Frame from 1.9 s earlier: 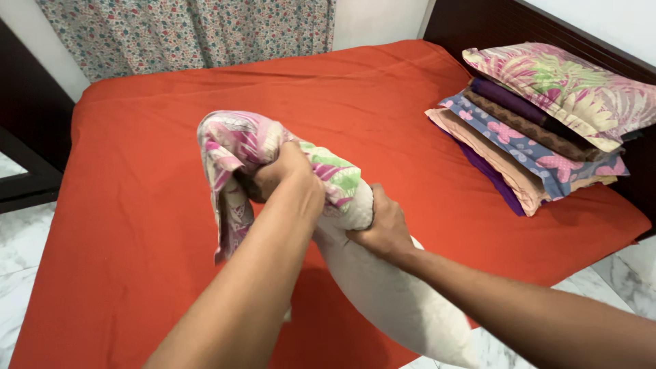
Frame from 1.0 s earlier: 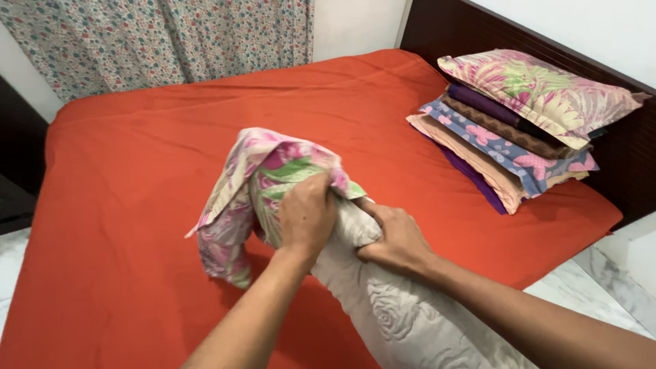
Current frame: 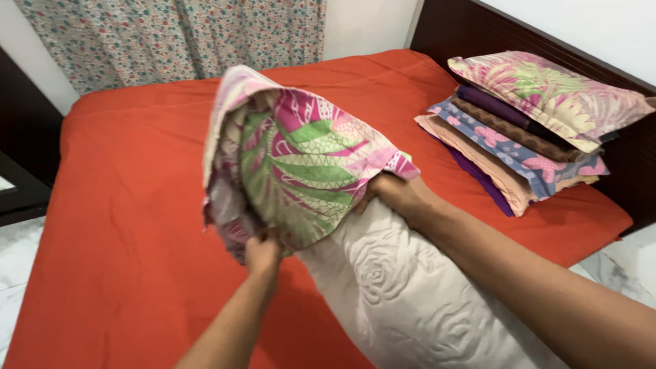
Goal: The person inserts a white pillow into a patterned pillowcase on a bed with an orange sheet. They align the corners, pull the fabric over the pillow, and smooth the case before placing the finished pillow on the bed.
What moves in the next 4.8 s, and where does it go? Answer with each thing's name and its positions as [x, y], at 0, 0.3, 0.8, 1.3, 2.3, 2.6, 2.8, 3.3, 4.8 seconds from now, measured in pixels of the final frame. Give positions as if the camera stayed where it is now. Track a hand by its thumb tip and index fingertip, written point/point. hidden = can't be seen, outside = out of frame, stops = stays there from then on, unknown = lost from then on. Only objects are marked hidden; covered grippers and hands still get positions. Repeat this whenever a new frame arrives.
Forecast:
white quilted pillow: [379, 266] [403, 278] [352, 253] [322, 277] [319, 289] [318, 281] [307, 292] [341, 231] [329, 265]
pink and green leaf-patterned pillowcase: [292, 159] [256, 140] [281, 148] [256, 176] [281, 154] [258, 172] [225, 181] [221, 199] [293, 165]
left hand: [272, 222]/[274, 229] [205, 236]/[238, 232] [219, 200]/[234, 203] [247, 201]/[228, 206] [282, 211]/[270, 232] [269, 199]/[256, 232] [266, 187]/[256, 222] [309, 181]/[293, 209] [315, 190]/[312, 173]
right hand: [365, 191]/[353, 187] [386, 181]/[375, 177] [401, 184]/[396, 183] [391, 187]/[385, 198] [346, 106]/[346, 85] [360, 187]/[358, 180] [314, 270]/[322, 237] [299, 271]/[359, 224] [342, 289]/[358, 216]

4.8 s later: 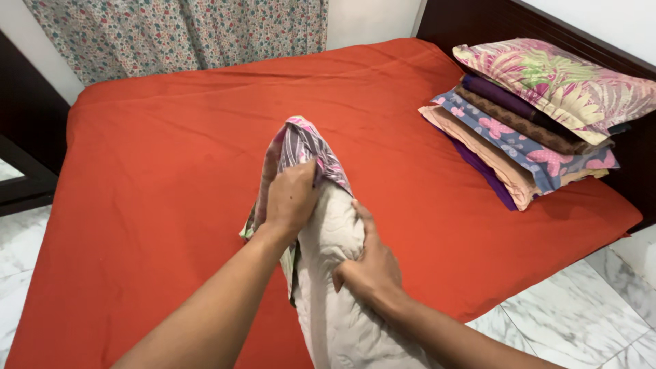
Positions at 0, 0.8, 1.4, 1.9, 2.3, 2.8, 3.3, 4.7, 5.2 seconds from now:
white quilted pillow: [330, 256] [349, 294] [382, 297] [395, 205] [382, 269] [361, 302] [323, 333] [356, 327] [351, 327]
pink and green leaf-patterned pillowcase: [295, 156] [301, 179] [276, 186] [301, 81] [280, 185] [274, 231] [276, 247] [273, 236] [280, 232]
left hand: [317, 182]/[315, 164] [341, 229]/[341, 213] [333, 193]/[322, 199] [331, 118]/[330, 119] [317, 207]/[320, 206] [283, 286]/[285, 284] [260, 322]/[246, 308] [352, 257]/[350, 249] [354, 248]/[355, 247]
right hand: [342, 281]/[360, 208] [346, 237]/[363, 211] [353, 235]/[344, 202] [352, 148]/[342, 124] [334, 225]/[326, 207] [306, 319]/[294, 282] [321, 298]/[321, 286] [341, 279]/[347, 263] [339, 284]/[348, 258]

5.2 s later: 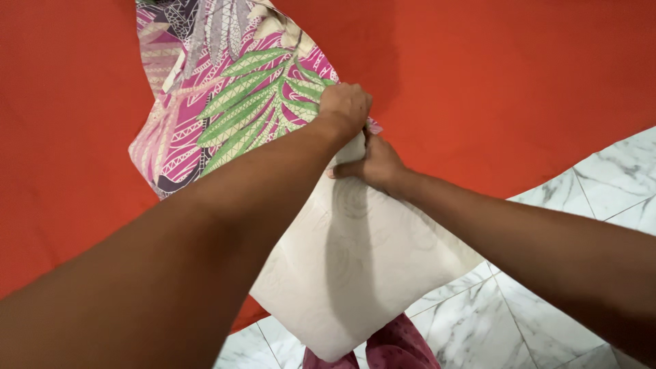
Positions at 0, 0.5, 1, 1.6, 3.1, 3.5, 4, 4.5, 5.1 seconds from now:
white quilted pillow: [348, 231] [335, 222] [353, 215] [368, 185] [356, 196] [369, 188] [368, 183] [357, 212] [362, 195]
pink and green leaf-patterned pillowcase: [236, 92] [248, 94] [251, 103] [259, 97] [270, 109] [263, 105] [256, 109] [254, 97] [232, 110]
left hand: [356, 113]/[357, 111] [368, 112]/[362, 106] [385, 118]/[382, 117] [360, 105]/[367, 86] [264, 191]/[264, 191] [278, 174]/[278, 176] [274, 188]/[248, 183] [258, 167]/[255, 153] [288, 184]/[289, 169]
right hand: [331, 175]/[346, 131] [328, 173]/[338, 135] [347, 147]/[339, 127] [374, 112]/[385, 82] [278, 244]/[291, 188] [290, 204]/[315, 157] [291, 190]/[301, 151] [290, 187]/[286, 145] [302, 138]/[313, 127]

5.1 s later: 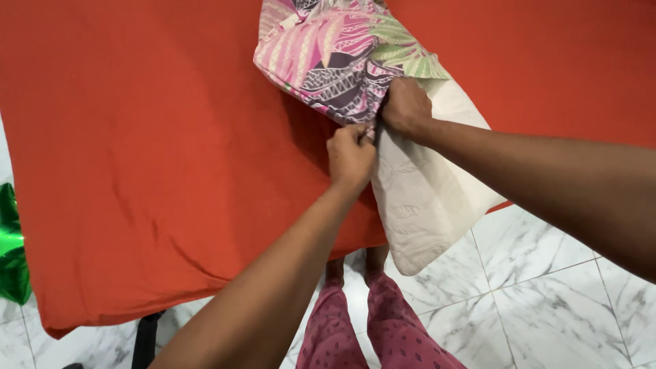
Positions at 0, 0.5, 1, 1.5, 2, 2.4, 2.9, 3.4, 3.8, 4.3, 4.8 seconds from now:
white quilted pillow: [420, 164] [415, 181] [401, 181] [413, 182] [418, 180] [411, 186] [418, 191] [423, 196] [430, 211] [451, 204] [403, 188]
pink and green leaf-patterned pillowcase: [338, 56] [328, 78] [322, 88] [326, 78] [322, 73] [313, 77] [330, 72] [373, 68] [383, 76] [388, 82] [372, 82]
left hand: [368, 133]/[369, 122] [352, 185]/[354, 173] [318, 183]/[312, 180] [403, 122]/[397, 102] [426, 105]/[420, 86] [429, 97]/[426, 99] [444, 95]/[440, 90] [496, 92]/[487, 89] [517, 108]/[505, 106] [483, 131]/[487, 127] [321, 176]/[305, 170]
right hand: [379, 101]/[388, 95] [360, 129]/[357, 111] [402, 124]/[403, 120] [424, 122]/[446, 102] [424, 141]/[433, 98] [416, 145]/[433, 99] [413, 150]/[431, 107] [407, 135]/[413, 117] [442, 133]/[431, 129] [453, 132]/[453, 127] [440, 131]/[441, 129]

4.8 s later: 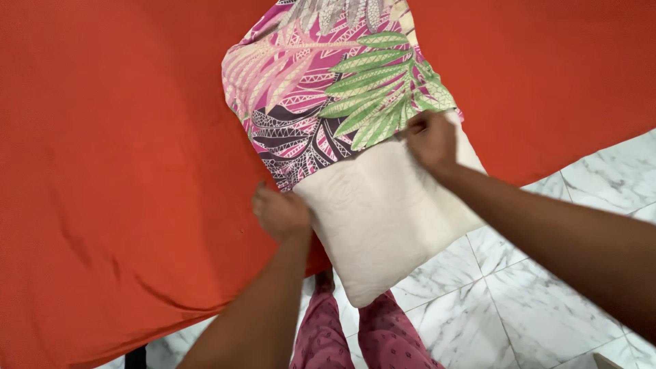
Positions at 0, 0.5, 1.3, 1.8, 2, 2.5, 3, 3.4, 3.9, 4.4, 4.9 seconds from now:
white quilted pillow: [374, 195] [391, 179] [412, 168] [415, 188] [407, 185] [391, 175] [350, 170] [359, 172] [327, 172] [290, 193] [290, 188]
pink and green leaf-patterned pillowcase: [328, 82] [328, 80] [329, 78] [329, 64] [326, 65] [326, 34] [322, 13] [328, 47] [297, 45] [286, 72] [287, 69]
left hand: [285, 189]/[267, 184] [287, 166]/[294, 175] [299, 151]/[306, 163] [305, 145]/[281, 131] [338, 140]/[259, 92] [345, 100]/[325, 37] [328, 53]/[331, 38] [338, 116]/[341, 101] [283, 115]/[281, 105] [213, 184]/[206, 172] [229, 191]/[205, 203]
right hand: [408, 130]/[409, 126] [312, 203]/[327, 178] [327, 196]/[359, 143] [367, 151]/[381, 129] [374, 149]/[387, 119] [370, 125]/[376, 85] [339, 97]/[350, 66] [325, 79]/[326, 67] [294, 105]/[287, 94] [335, 134]/[344, 130] [347, 168]/[368, 180]

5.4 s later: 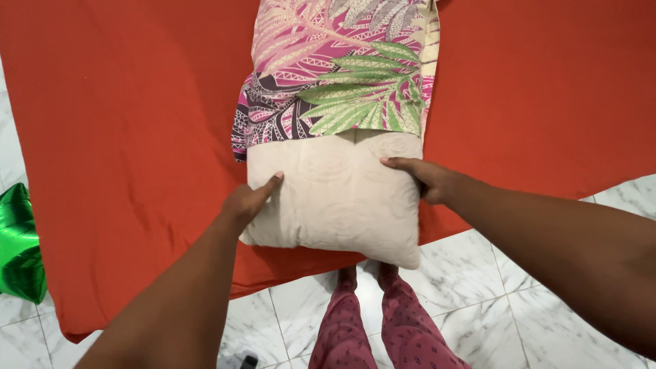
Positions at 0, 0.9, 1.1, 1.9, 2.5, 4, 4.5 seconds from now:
white quilted pillow: [333, 174] [387, 204] [395, 206] [397, 213] [401, 217] [433, 228] [434, 227]
pink and green leaf-patterned pillowcase: [338, 64] [337, 77] [329, 77] [299, 69] [315, 69] [406, 13] [405, 8]
left hand: [280, 178]/[264, 199] [400, 147]/[393, 121] [416, 141]/[415, 120] [418, 139]/[413, 134] [426, 130]/[422, 122] [494, 97]/[498, 78] [508, 73]/[504, 74]
right hand: [384, 162]/[385, 172] [419, 156]/[421, 172] [419, 160]/[414, 173] [403, 172]/[398, 165] [404, 162]/[404, 163] [450, 183]/[484, 160] [448, 166]/[484, 103]

